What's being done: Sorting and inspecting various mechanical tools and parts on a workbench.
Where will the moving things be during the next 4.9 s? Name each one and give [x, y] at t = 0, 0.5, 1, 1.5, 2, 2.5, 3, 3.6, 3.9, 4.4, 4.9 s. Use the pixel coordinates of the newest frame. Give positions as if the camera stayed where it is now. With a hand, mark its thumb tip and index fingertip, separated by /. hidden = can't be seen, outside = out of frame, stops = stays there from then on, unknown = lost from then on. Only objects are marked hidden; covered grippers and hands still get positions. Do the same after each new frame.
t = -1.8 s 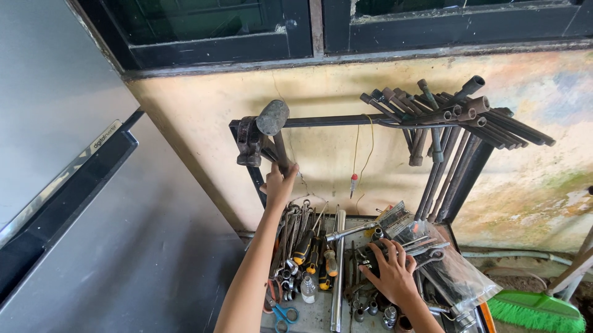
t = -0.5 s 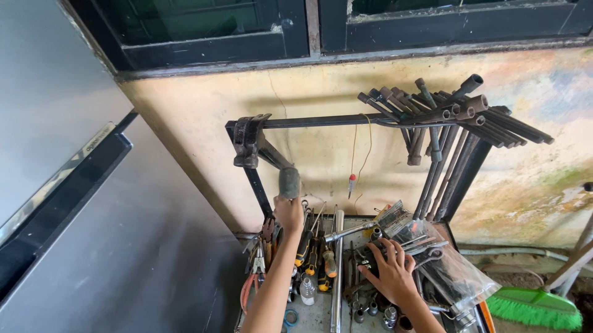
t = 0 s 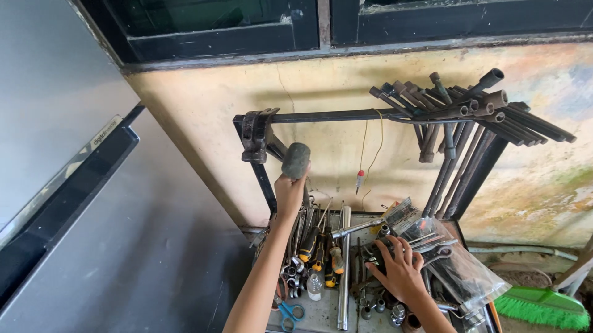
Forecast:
rubber mallet: [296, 168] [296, 162] [297, 127] [306, 123] [308, 125] [309, 126] [307, 131] [310, 120] stops
left hand: [308, 166]/[306, 179] [309, 161]/[306, 173] [306, 128]/[292, 128] [313, 122]/[293, 102] [314, 133]/[294, 109] [316, 136]/[297, 109] [310, 117]/[291, 97] [317, 110]/[295, 97] [314, 112]/[293, 101] [313, 116]/[293, 105] [315, 121]/[295, 106]
right hand: [367, 266]/[377, 239] [327, 201]/[335, 185] [301, 163]/[305, 147] [306, 157]/[314, 155] [305, 156]/[317, 142] [308, 139]/[317, 135] [304, 143]/[314, 145] [308, 145]/[315, 146] [305, 142]/[314, 146] [306, 145]/[313, 146] [307, 147]/[314, 147]

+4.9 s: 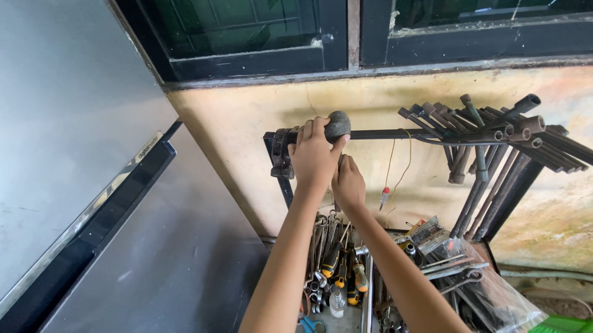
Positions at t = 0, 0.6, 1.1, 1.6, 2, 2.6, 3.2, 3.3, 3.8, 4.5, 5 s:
rubber mallet: [338, 135] [337, 139] [341, 152] [339, 169] [359, 225] [370, 265] [357, 243] [357, 243] [333, 226] [335, 240] [337, 247]
left hand: [347, 137]/[327, 122] [348, 147]/[320, 119] [345, 135]/[319, 123] [343, 157]/[315, 152] [338, 214]/[330, 218] [359, 251]/[345, 259] [353, 292]/[348, 282] [344, 291]/[339, 282] [342, 316]/[321, 292] [306, 300]/[303, 294] [331, 272]/[315, 274]
right hand: [335, 162]/[341, 162] [329, 170]/[336, 150] [336, 213]/[348, 218] [366, 207]/[377, 211] [412, 249]/[421, 239] [404, 304]/[410, 286] [361, 287]/[368, 296] [358, 284]/[368, 295] [328, 245]/[335, 264] [321, 265]/[339, 262] [342, 280]/[361, 269]

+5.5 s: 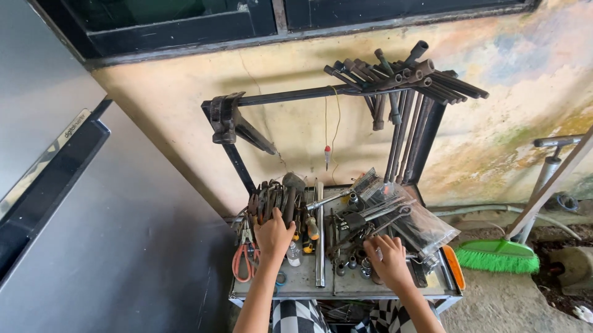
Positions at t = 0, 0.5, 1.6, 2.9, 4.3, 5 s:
left hand: [292, 222]/[275, 211] [294, 224]/[284, 214] [243, 145]/[192, 147] [236, 144]/[223, 147] [258, 181]/[251, 185] [347, 273]/[340, 263]
right hand: [366, 246]/[370, 246] [361, 271]/[374, 258] [360, 262]/[376, 242] [358, 257]/[373, 240] [371, 231]/[375, 222] [361, 262]/[369, 255]

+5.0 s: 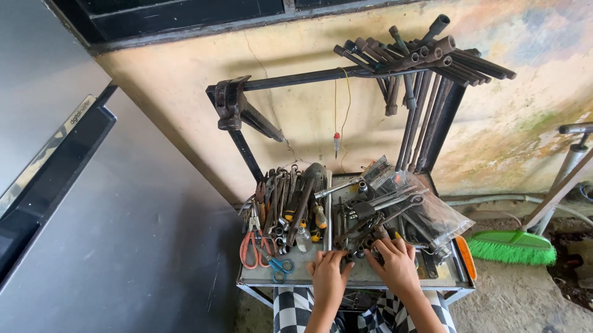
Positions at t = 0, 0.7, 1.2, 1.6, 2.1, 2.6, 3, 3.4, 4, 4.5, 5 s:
rubber mallet: [306, 196] [306, 196] [306, 196] [306, 196] [306, 196] [306, 196] [306, 196] [311, 191] [311, 194] [316, 182] [378, 200]
long chrome tube: [328, 220] [328, 220] [328, 220] [330, 223] [338, 247] [359, 231] [419, 225] [418, 221] [407, 214] stops
left hand: [353, 265]/[345, 255] [330, 253]/[321, 248] [340, 256]/[322, 252] [338, 250]/[331, 256] [347, 273]/[345, 287] [368, 273]/[363, 283] [338, 244]/[333, 246] [303, 209]/[288, 206] [308, 208]/[301, 206] [321, 194]/[313, 200] [386, 203]/[372, 211]
right hand: [367, 254]/[375, 247] [368, 253]/[377, 247] [366, 255]/[373, 245] [361, 252]/[374, 237] [329, 240]/[348, 240] [350, 222]/[355, 227] [407, 222]/[417, 218] [407, 213]/[420, 213] [399, 211]/[413, 216] stops

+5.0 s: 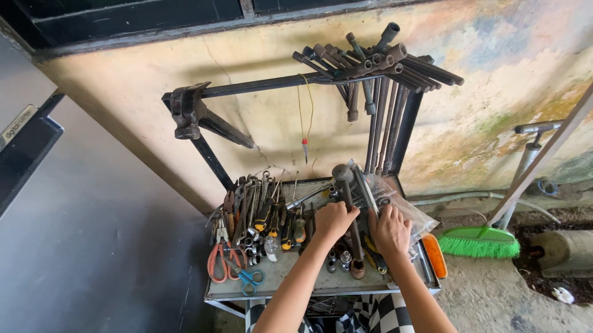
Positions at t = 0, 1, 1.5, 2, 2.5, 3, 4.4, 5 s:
long chrome tube: [376, 213] [378, 216] [376, 215] [376, 214] [377, 216] [366, 220] stops
black and yellow screwdriver: [264, 211] [264, 211] [265, 211] [266, 211] [267, 211] [246, 208] [247, 216] [239, 214]
black and yellow screwdriver: [275, 220] [275, 220] [275, 220] [275, 220] [275, 220] [275, 220] [287, 214] [290, 224]
small clear plastic bottle: [271, 247] [271, 247] [271, 247] [271, 247] [271, 247] [271, 247] [271, 247] [287, 258]
left hand: [357, 206]/[345, 214] [299, 232]/[294, 223] [276, 208]/[269, 200] [274, 214]/[260, 212] [276, 208]/[262, 210] [251, 207]/[243, 215] [252, 210]/[247, 224] [245, 214]/[241, 225]
right hand: [370, 211]/[384, 213] [370, 214]/[384, 212] [370, 215]/[385, 213] [370, 216]/[384, 213] [371, 217]/[385, 213] [291, 206]/[301, 212] [285, 245]/[290, 215] [285, 274]/[288, 242]

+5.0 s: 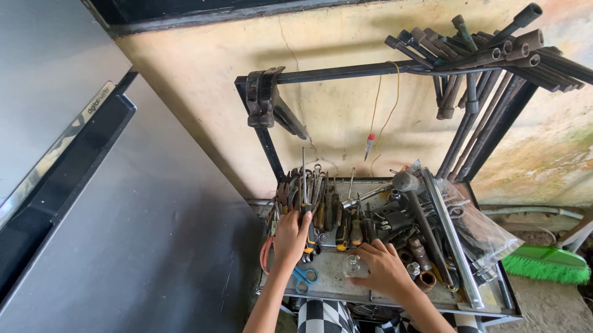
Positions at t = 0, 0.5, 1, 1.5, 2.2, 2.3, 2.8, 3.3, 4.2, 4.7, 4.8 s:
black and yellow screwdriver: [306, 215] [305, 213] [307, 213] [309, 214] [295, 209] [301, 210] [302, 211] [304, 208] stops
tool with olive-yellow handle: [321, 213] [322, 210] [349, 212] [379, 213] [386, 232] stops
tool with dark brown handle: [330, 210] [330, 210] [330, 210] [330, 210] hidden hidden hidden [326, 215] [400, 209] [402, 217] [402, 217]
left hand: [310, 214]/[303, 225] [309, 216]/[302, 225] [309, 216]/[302, 226] [311, 217]/[303, 227] [300, 210]/[293, 217] [306, 213]/[297, 219] [308, 214]/[299, 217] [313, 211]/[299, 211] [312, 209]/[300, 208] stops
right hand: [350, 284]/[353, 248] [322, 224]/[334, 220] [319, 217]/[336, 222] [390, 231]/[392, 224] [322, 208]/[331, 215] [316, 207]/[324, 209] [311, 197]/[319, 198] [320, 199]/[329, 199] [395, 212]/[413, 209] [332, 212]/[343, 208] [331, 216]/[345, 209]

